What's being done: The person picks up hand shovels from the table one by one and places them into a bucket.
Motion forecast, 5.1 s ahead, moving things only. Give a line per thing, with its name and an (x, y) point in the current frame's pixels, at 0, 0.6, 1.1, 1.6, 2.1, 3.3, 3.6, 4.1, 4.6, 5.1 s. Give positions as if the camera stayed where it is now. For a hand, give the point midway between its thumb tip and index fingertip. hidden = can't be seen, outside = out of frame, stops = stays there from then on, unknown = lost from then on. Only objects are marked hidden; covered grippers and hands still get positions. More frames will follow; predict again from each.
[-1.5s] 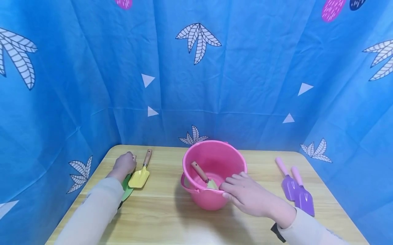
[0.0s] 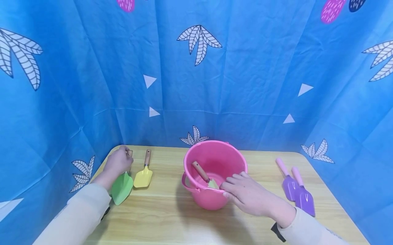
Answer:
green shovel with wooden handle: (125, 180) (126, 171) (131, 161) (142, 154) (155, 146) (198, 144) (207, 150) (215, 162) (217, 172) (219, 173)
left hand: (126, 154) (125, 145) (131, 136) (142, 130) (154, 121) (195, 118) (206, 127) (214, 142) (218, 155) (218, 161)

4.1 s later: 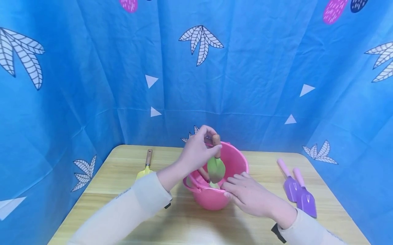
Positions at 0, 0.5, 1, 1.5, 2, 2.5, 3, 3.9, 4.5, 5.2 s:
green shovel with wooden handle: (216, 162) (219, 171) (221, 172) (221, 176) (218, 176) (216, 176) (216, 176) stops
left hand: (216, 142) (219, 155) (219, 161) (218, 168) (214, 172) (211, 168) (209, 174) (206, 174) (213, 165) (199, 145)

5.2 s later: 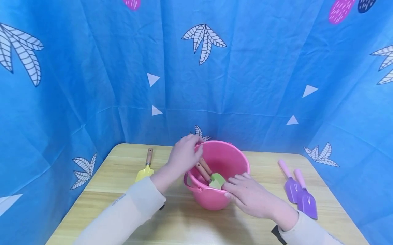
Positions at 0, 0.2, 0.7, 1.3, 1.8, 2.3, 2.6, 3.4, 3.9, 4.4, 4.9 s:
left hand: (201, 145) (190, 139) (170, 135) (155, 139) (151, 147) (150, 158) (149, 160) (150, 154) (151, 157) (150, 154) (149, 152)

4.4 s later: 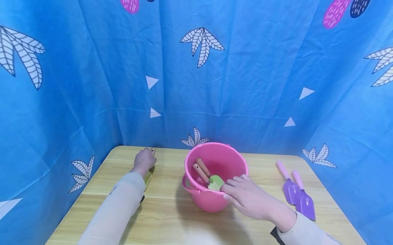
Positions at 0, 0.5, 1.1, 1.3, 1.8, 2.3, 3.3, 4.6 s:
yellow shovel with wooden handle: (149, 174) (148, 174) (147, 171) (147, 170) (150, 169) (152, 169) (157, 164) (176, 141)
left hand: (148, 157) (147, 155) (147, 152) (147, 151) (150, 150) (153, 152) (156, 150) (168, 124)

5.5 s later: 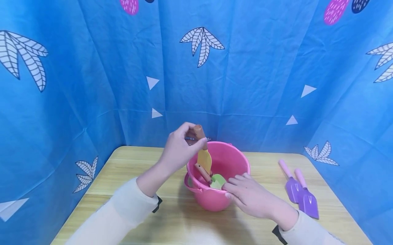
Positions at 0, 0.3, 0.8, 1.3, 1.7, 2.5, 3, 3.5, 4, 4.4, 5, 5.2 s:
yellow shovel with wooden handle: (203, 152) (210, 162) (216, 172) (221, 177) (222, 178) (220, 180) (220, 183) (218, 183) (215, 183) stops
left hand: (201, 136) (209, 146) (217, 158) (220, 167) (219, 171) (211, 175) (212, 182) (210, 179) (209, 178) (211, 172) (209, 173) (208, 179)

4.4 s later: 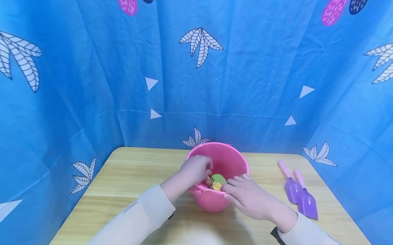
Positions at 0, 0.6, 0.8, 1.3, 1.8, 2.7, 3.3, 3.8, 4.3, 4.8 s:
left hand: (210, 173) (208, 174) (207, 180) (207, 187) stops
right hand: (221, 197) (220, 197) (220, 198) (220, 197) (220, 198) (233, 184) (257, 156) (266, 148) (275, 151) (282, 162)

